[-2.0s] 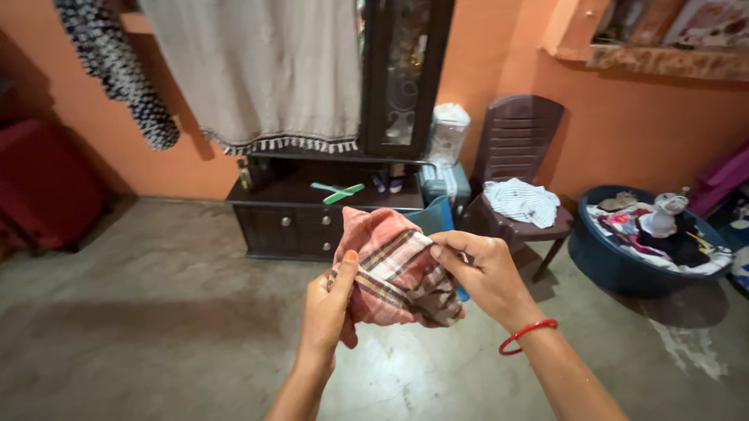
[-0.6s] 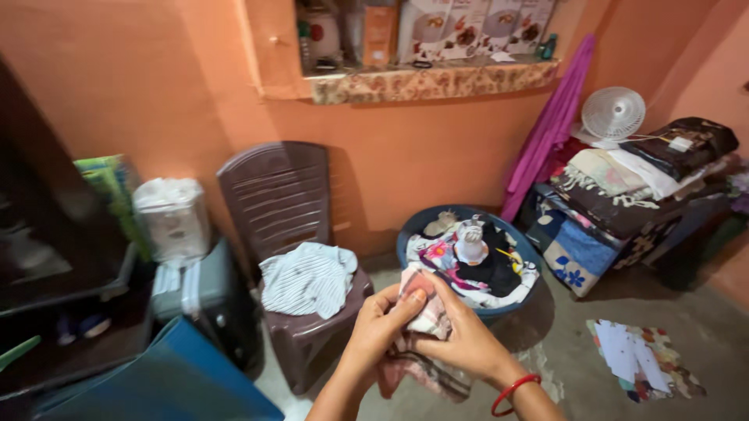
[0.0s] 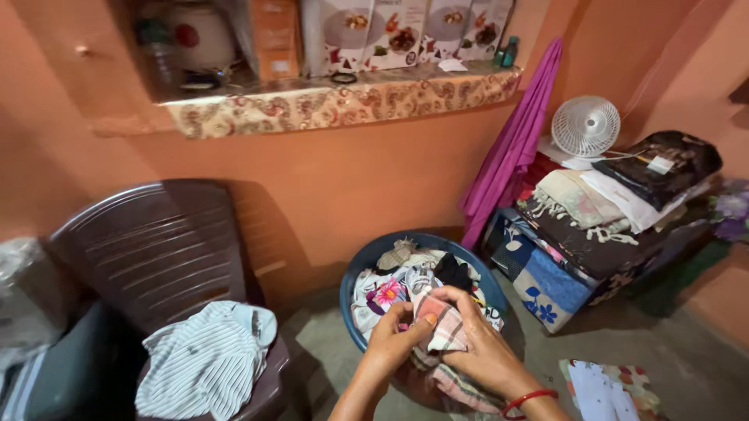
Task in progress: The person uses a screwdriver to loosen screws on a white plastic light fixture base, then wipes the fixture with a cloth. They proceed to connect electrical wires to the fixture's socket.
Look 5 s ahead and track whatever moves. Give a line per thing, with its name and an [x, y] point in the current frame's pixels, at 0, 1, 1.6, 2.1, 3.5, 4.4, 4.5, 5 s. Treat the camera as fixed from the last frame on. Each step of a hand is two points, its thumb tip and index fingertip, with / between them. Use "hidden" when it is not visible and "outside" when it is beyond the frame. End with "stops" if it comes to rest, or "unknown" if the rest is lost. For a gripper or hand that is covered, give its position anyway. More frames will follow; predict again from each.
pink plaid cloth: [442, 337] [465, 292] [448, 305] [422, 288] [413, 282] [415, 282] [412, 282] [416, 296]
white fixture with rod and cups: [424, 290] [424, 290] [424, 290] [402, 295] [402, 293] [404, 294] [403, 291] [401, 286]
coiled white cable: [419, 281] [419, 281] [419, 281] [397, 290] [390, 282] [391, 281] [394, 276] [399, 266]
left hand: [431, 315]/[427, 306] [419, 302]/[418, 303] [413, 333]/[403, 333] [403, 304]/[385, 299] [399, 283]/[384, 279] [398, 292]/[382, 276] [402, 289]/[386, 272] [399, 278]/[385, 267]
right hand: [439, 356]/[435, 296] [471, 292]/[448, 274] [454, 311]/[442, 292] [424, 290]/[418, 272] [415, 281]/[418, 267] [416, 280]/[418, 266] [415, 278]/[417, 264] [409, 300]/[412, 290]

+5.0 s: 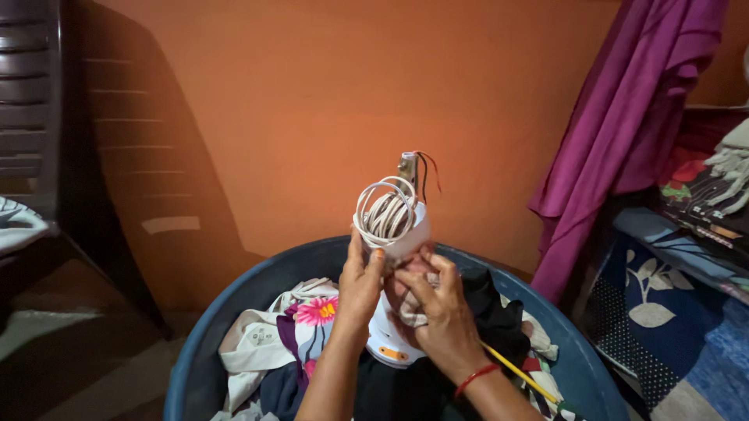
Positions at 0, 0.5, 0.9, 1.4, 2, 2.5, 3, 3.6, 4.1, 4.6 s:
pink plaid cloth: [412, 295] [404, 266] [430, 296] [435, 313] [437, 288] [461, 286] [452, 324] [446, 315] [428, 328] [438, 332]
white fixture with rod and cups: [393, 281] [389, 297] [391, 284] [383, 298] [389, 291] [398, 299] [396, 301] [390, 294] [383, 266] [384, 276]
coiled white cable: [386, 213] [392, 210] [399, 210] [389, 229] [399, 225] [411, 228] [407, 226] [400, 221] [397, 222] [391, 219]
left hand: [382, 246]/[358, 217] [373, 246]/[366, 226] [402, 256]/[355, 232] [409, 270]/[338, 218] [419, 265]/[358, 226] [425, 266]/[360, 220] [422, 264]/[363, 222] [417, 260]/[351, 223] [425, 258]/[328, 220] [418, 255]/[345, 225]
right hand: [395, 307]/[400, 271] [395, 290]/[397, 254] [432, 292]/[429, 262] [430, 304]/[428, 261] [438, 269]/[431, 233] [465, 260]/[459, 223] [444, 287]/[438, 258] [440, 285]/[446, 238] [418, 306]/[422, 244] [431, 307]/[434, 245]

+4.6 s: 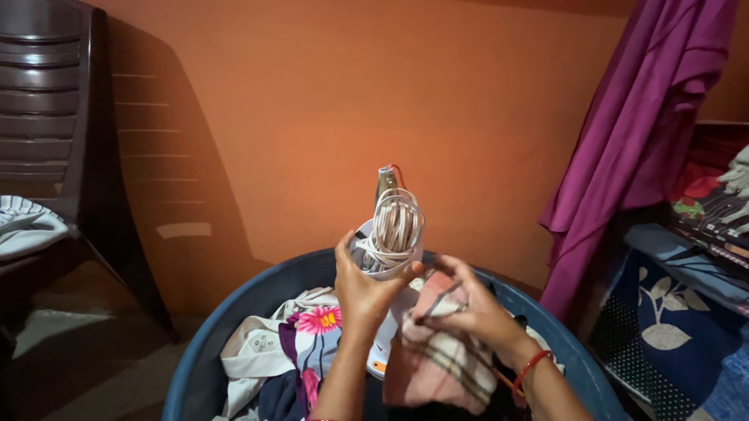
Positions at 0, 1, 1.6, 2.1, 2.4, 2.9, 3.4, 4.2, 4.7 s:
pink plaid cloth: [438, 345] [415, 309] [396, 354] [469, 342] [469, 332] [425, 342] [436, 343] [444, 311] [445, 328]
white fixture with rod and cups: [386, 287] [383, 298] [383, 281] [392, 299] [382, 299] [352, 303] [356, 309] [350, 301] [347, 278]
coiled white cable: [393, 230] [375, 231] [377, 228] [363, 238] [324, 249] [245, 279] [247, 281] [230, 289] [258, 350]
left hand: [419, 266]/[349, 235] [385, 264]/[385, 272] [401, 291]/[391, 280] [409, 273]/[388, 277] [385, 263]/[371, 272] [338, 267]/[351, 282] [354, 275]/[352, 287] [328, 267]/[352, 276] [325, 240]/[358, 254]
right hand: [431, 319]/[436, 257] [417, 307]/[430, 269] [410, 360]/[395, 341] [461, 331]/[461, 303] [458, 320]/[466, 293] [419, 324]/[429, 291] [427, 304]/[423, 304] [441, 278]/[440, 266] [452, 285]/[444, 280]

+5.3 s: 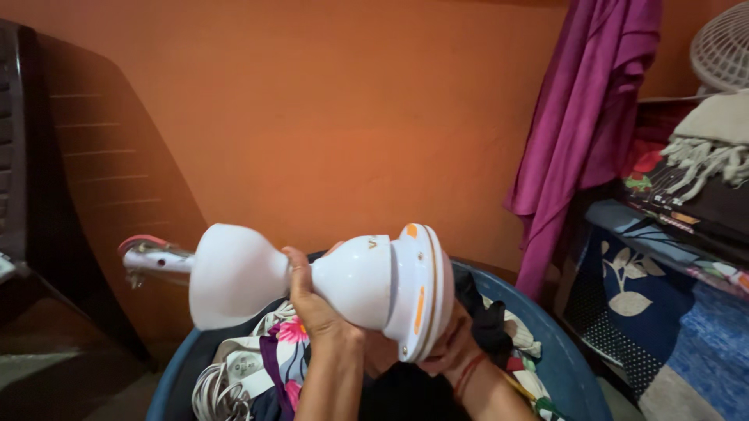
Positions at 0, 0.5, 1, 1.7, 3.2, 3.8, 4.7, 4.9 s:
pink plaid cloth: [442, 349] [389, 295] [422, 318] [417, 236] [414, 301] [413, 331] [425, 294] [412, 282]
white fixture with rod and cups: [322, 281] [278, 287] [302, 282] [340, 303] [348, 312] [357, 317] [370, 312] [374, 321]
left hand: [283, 252]/[342, 245] [229, 262]/[268, 242] [249, 255]/[307, 240] [307, 304]/[330, 300] [333, 283]/[334, 284] [359, 301]/[364, 288] [370, 300]/[369, 288] [358, 295]/[362, 269]
right hand: [401, 284]/[393, 283] [387, 285]/[423, 243] [423, 251]/[393, 256] [390, 235]/[410, 202] [397, 304]/[407, 287] [395, 318]/[403, 294] [409, 276]/[427, 244] [399, 270]/[432, 228]

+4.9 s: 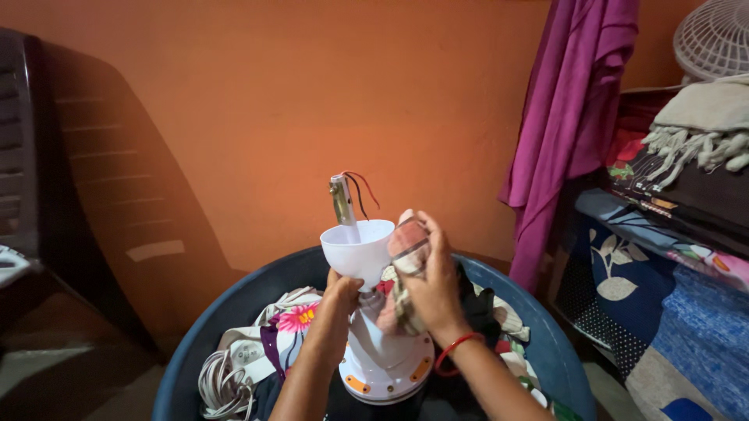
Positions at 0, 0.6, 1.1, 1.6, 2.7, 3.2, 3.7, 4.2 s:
pink plaid cloth: [406, 267] [391, 312] [353, 312] [390, 353] outside outside hidden hidden
white fixture with rod and cups: [372, 306] [366, 301] [359, 277] [361, 301] [361, 309] stops
coiled white cable: [225, 384] [225, 384] [225, 384] [225, 384] [225, 384] [225, 384] [225, 384] [245, 404]
left hand: [356, 281]/[359, 259] [364, 289]/[363, 266] [328, 263]/[360, 265] [364, 274]/[358, 284] outside outside [232, 361]/[222, 353] [259, 382]/[223, 353]
right hand: [394, 256]/[424, 216] [398, 315]/[384, 293] [358, 331]/[335, 293] [383, 353]/[380, 334] outside/[201, 420] outside [299, 337]/[272, 330] [312, 347]/[292, 336]

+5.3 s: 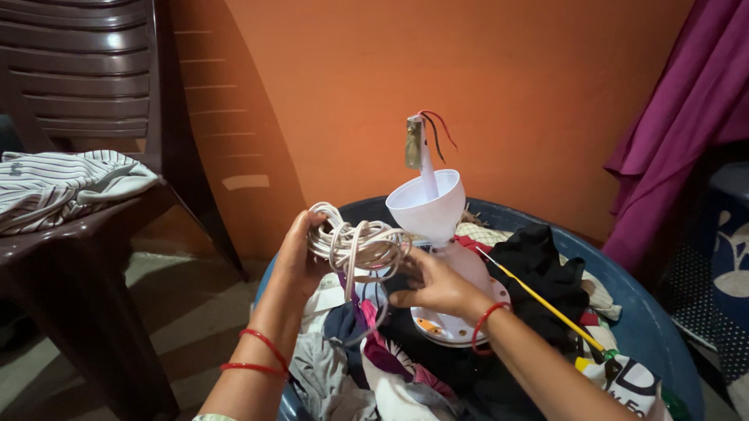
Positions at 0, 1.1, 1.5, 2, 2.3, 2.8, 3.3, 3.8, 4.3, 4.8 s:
coiled white cable: [357, 246] [339, 312] [351, 314] [356, 313] [372, 305] [388, 303] [385, 302] [388, 291] [386, 300] [392, 307]
left hand: [319, 215]/[330, 218] [392, 248]/[394, 263] [426, 264]/[417, 265] [420, 231]/[422, 243] [450, 237]/[445, 239] [434, 209]/[448, 224] [443, 213]/[438, 213] [444, 216]/[442, 222] [442, 223]/[445, 240] [444, 235]/[445, 251]
right hand: [392, 302]/[383, 252] [429, 257]/[421, 246] [450, 264]/[437, 252] [480, 243]/[471, 222] [462, 235]/[460, 217] [462, 230]/[455, 213] [456, 222]/[448, 215] [456, 226]/[450, 221] [459, 229]/[456, 229] [461, 222]/[460, 213]

